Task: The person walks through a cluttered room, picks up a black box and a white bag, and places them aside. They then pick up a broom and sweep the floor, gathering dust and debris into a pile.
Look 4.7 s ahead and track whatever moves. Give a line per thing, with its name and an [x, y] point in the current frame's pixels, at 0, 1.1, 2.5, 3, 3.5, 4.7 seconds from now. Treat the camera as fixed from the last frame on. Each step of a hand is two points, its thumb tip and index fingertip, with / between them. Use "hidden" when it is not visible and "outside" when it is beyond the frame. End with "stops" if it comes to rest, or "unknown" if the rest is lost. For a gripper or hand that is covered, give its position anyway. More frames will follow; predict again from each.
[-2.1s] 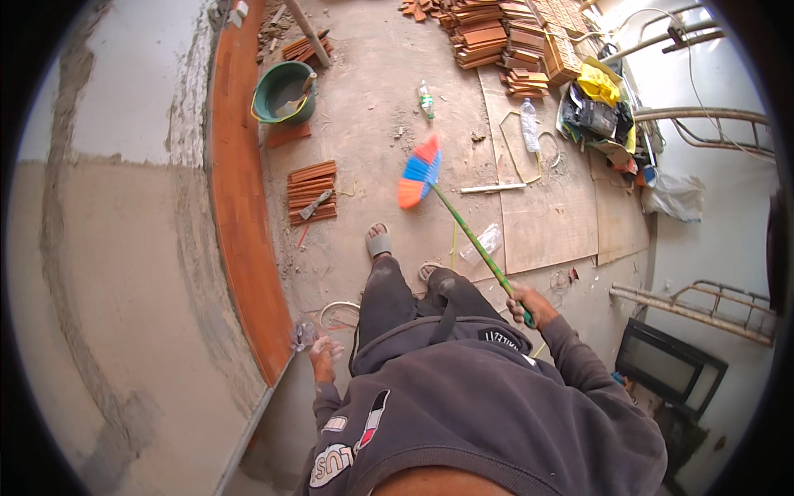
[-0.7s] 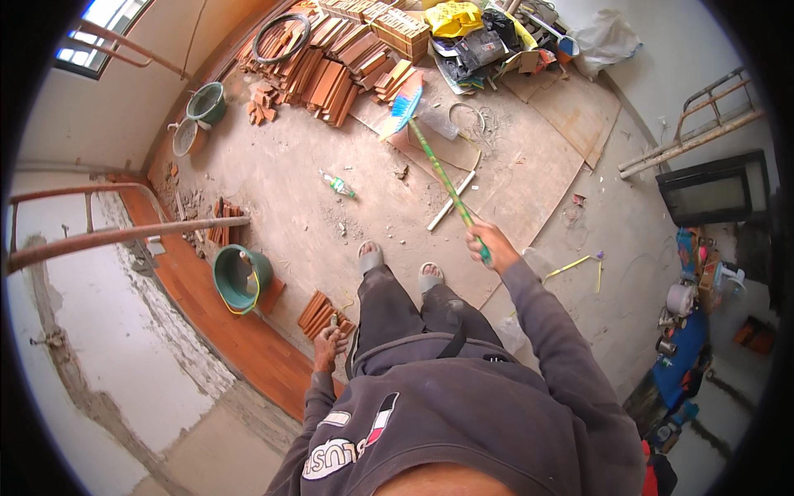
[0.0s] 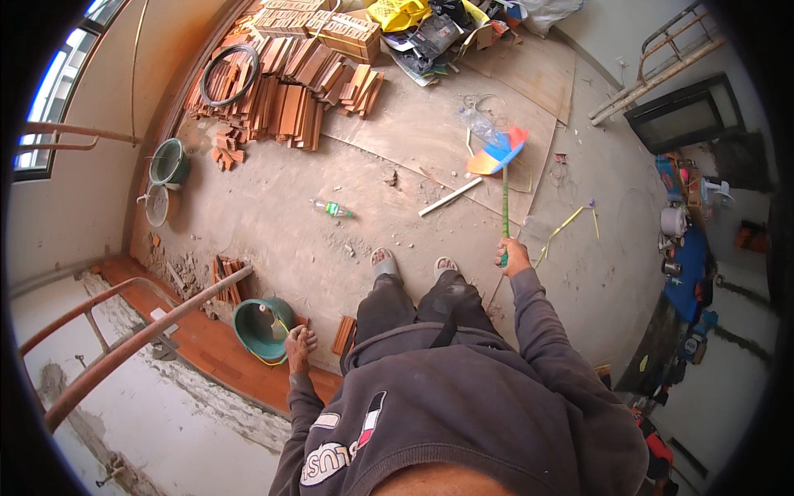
broom with green handle and orange-blue bristles: [505, 190] [509, 136] [520, 292] [462, 240] [509, 314] [341, 275]
clear plastic bottle: [481, 126] [519, 307] stops
short white pipe: [450, 196] [450, 196] [450, 196] [450, 196] [470, 268] [469, 274]
bent yellowish strap: [469, 143] [469, 143] [536, 259] [525, 247] stops
left hand: [305, 329]/[306, 327] [310, 298]/[310, 296] [293, 279]/[294, 278] [299, 284]/[298, 282] [334, 309]/[331, 306] [251, 296]/[253, 295]
right hand: [502, 239]/[503, 241] [508, 184]/[507, 184] [493, 370]/[497, 356] [462, 305]/[459, 298] [490, 386]/[489, 377] [392, 360]/[384, 351]

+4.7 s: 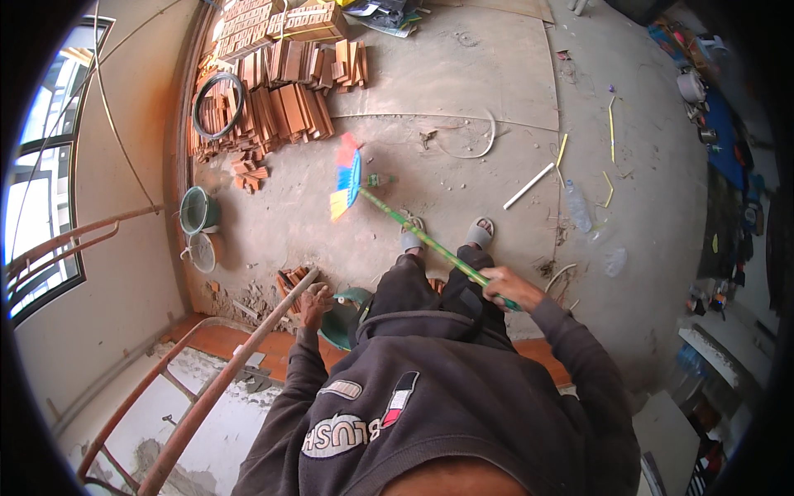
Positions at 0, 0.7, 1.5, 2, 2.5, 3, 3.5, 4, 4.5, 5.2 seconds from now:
broom with green handle and orange-blue bristles: [409, 226] [520, 210] [461, 212] [550, 242] [530, 250] [526, 215] [540, 242] [408, 237] [532, 255] [415, 259]
plastic bottle with green label: [373, 180] [471, 173] [576, 252] stops
short white pipe: [528, 186] [528, 186] [528, 186] [532, 205] [560, 229] stops
curved white cable piece: [486, 139] [486, 139] [486, 139] [569, 160] [590, 171] stops
left hand: [325, 287]/[327, 286] [326, 277]/[328, 275] [329, 251]/[331, 249] [347, 267]/[347, 264] [364, 260]/[363, 258] [332, 264]/[333, 261] [354, 269]/[353, 266] [333, 273]/[334, 270] [346, 291]/[347, 289] [338, 300]/[339, 298]
right hand: [490, 294]/[479, 288] [538, 288]/[535, 283] [502, 308]/[489, 293] [544, 298]/[538, 289] [551, 362]/[544, 341] [529, 277]/[523, 267] [552, 354]/[548, 336] [459, 291]/[453, 288] [542, 339]/[540, 332] [474, 309]/[461, 299]

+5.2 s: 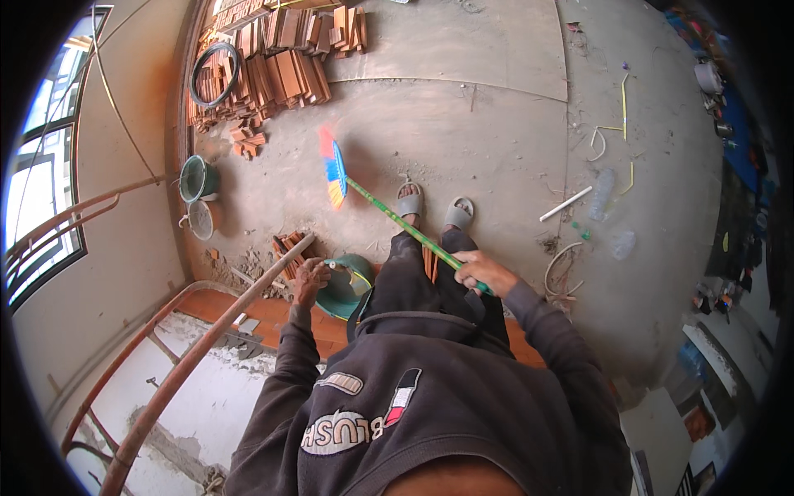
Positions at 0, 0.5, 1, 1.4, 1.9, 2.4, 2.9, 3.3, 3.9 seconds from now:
broom with green handle and orange-blue bristles: [398, 219] [503, 211] [515, 219] [442, 227] [472, 231] [465, 214] [531, 174] [427, 90] [516, 56]
left hand: [323, 263]/[325, 262] [354, 312]/[355, 310] [348, 274]/[350, 273] [284, 228]/[288, 226] [280, 231]/[284, 230] [279, 216]/[281, 214] [342, 253]/[343, 251] [320, 217]/[323, 217] [282, 114]/[285, 118]
right hand: [461, 276]/[448, 265] [546, 287]/[539, 269] [561, 330]/[553, 306] [479, 305]/[479, 287] [471, 345]/[480, 318] [490, 303]/[486, 288] [554, 302]/[548, 281] [468, 156]/[461, 148] [536, 154]/[533, 146]

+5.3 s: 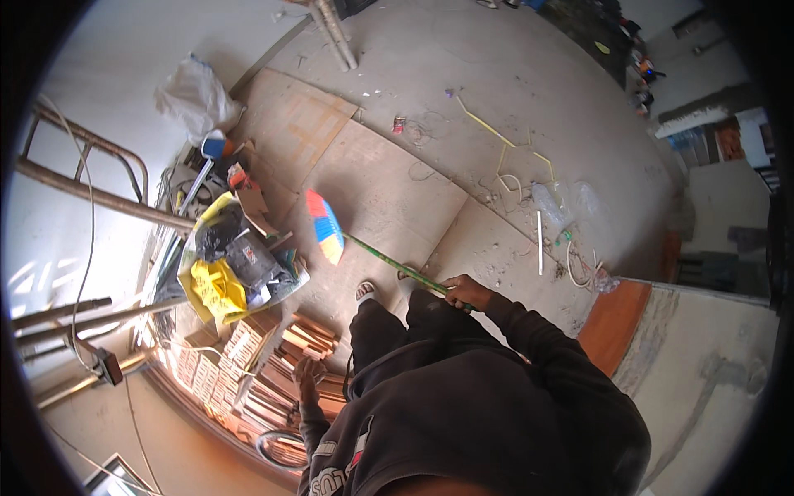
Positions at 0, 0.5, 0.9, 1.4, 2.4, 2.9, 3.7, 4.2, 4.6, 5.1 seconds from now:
broom with green handle and orange-blue bristles: [380, 255] [481, 231] [425, 237] [368, 242] [401, 246] [405, 262] [470, 227] [373, 166] [468, 131] [372, 80]
left hand: [310, 362]/[311, 359] [289, 361]/[290, 358] [289, 344]/[291, 342] [269, 348]/[271, 345] [245, 328]/[247, 325] [290, 346]/[292, 344] [293, 353]/[293, 352] [270, 292]/[273, 293] [336, 318]/[335, 317] [279, 216]/[281, 219]
right hand: [453, 298]/[443, 290] [506, 309]/[503, 296] [470, 343]/[463, 326] [408, 285]/[407, 283] [434, 297]/[433, 293] [459, 335]/[451, 318] [493, 304]/[491, 284] [405, 204]/[402, 203] [493, 182]/[488, 178] [397, 113]/[394, 111]

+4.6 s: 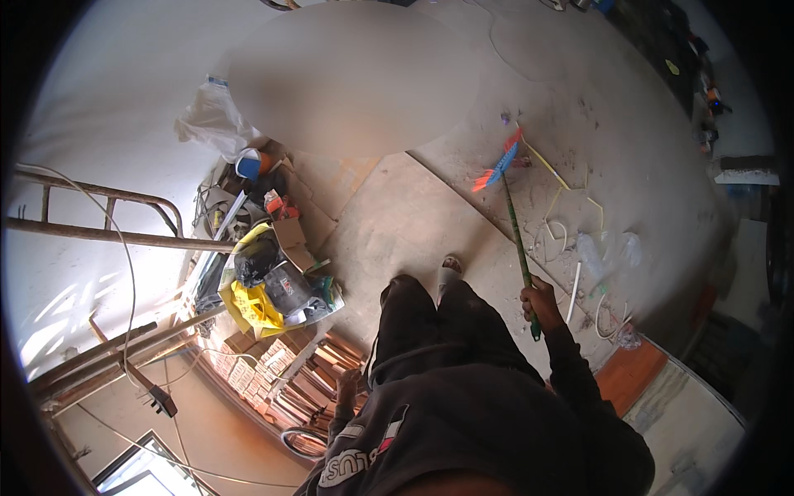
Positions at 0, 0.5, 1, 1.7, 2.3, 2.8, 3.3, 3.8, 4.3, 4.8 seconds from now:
broom with green handle and orange-blue bristles: [514, 223] [411, 144] [470, 157] [447, 136] [532, 187] [455, 133] [524, 192] [443, 149] [498, 180] [372, 127]
left hand: [360, 372]/[360, 369] [311, 282]/[314, 281] [276, 250]/[278, 252] [289, 240]/[291, 245] [290, 240]/[293, 243] [295, 203]/[299, 204] [284, 247]/[287, 249] [283, 180]/[285, 182] [295, 253]/[297, 257] [274, 229]/[278, 230]
right hand: [525, 294]/[523, 283] [437, 196]/[434, 190] [483, 240]/[487, 222] [476, 222]/[477, 201] [522, 240]/[524, 239] [473, 207]/[471, 197] [515, 252]/[516, 243] [469, 218]/[467, 209] [513, 276]/[518, 254] [455, 201]/[443, 183]

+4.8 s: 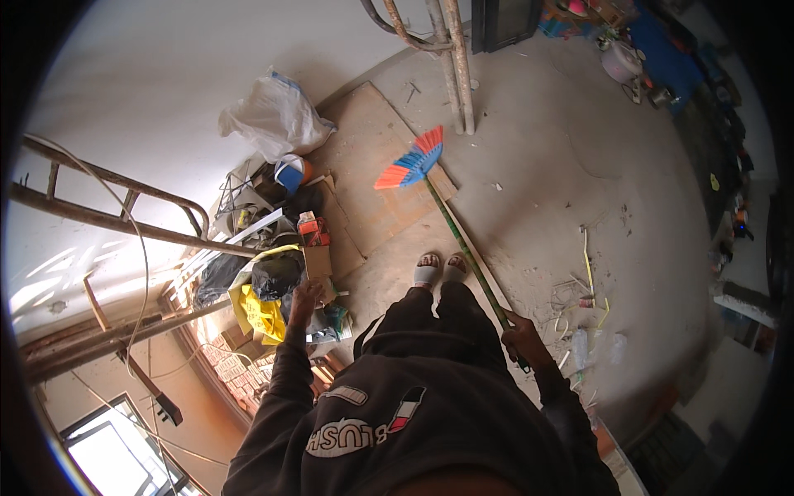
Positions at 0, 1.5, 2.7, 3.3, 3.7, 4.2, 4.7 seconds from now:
broom with green handle and orange-blue bristles: [454, 231] [363, 170] [403, 210] [367, 190] [364, 207] [464, 296] [390, 259]
left hand: [320, 285]/[322, 285] [289, 278]/[294, 277] [262, 263]/[264, 264] [280, 245]/[284, 245] [265, 280]/[267, 280] [307, 341]/[309, 340] [300, 282]/[304, 279]
right hand: [508, 341]/[501, 312] [400, 260]/[398, 237] [425, 290]/[424, 279] [399, 281]/[399, 264] [393, 278]/[391, 267] [470, 384]/[473, 364] [420, 339]/[418, 322]

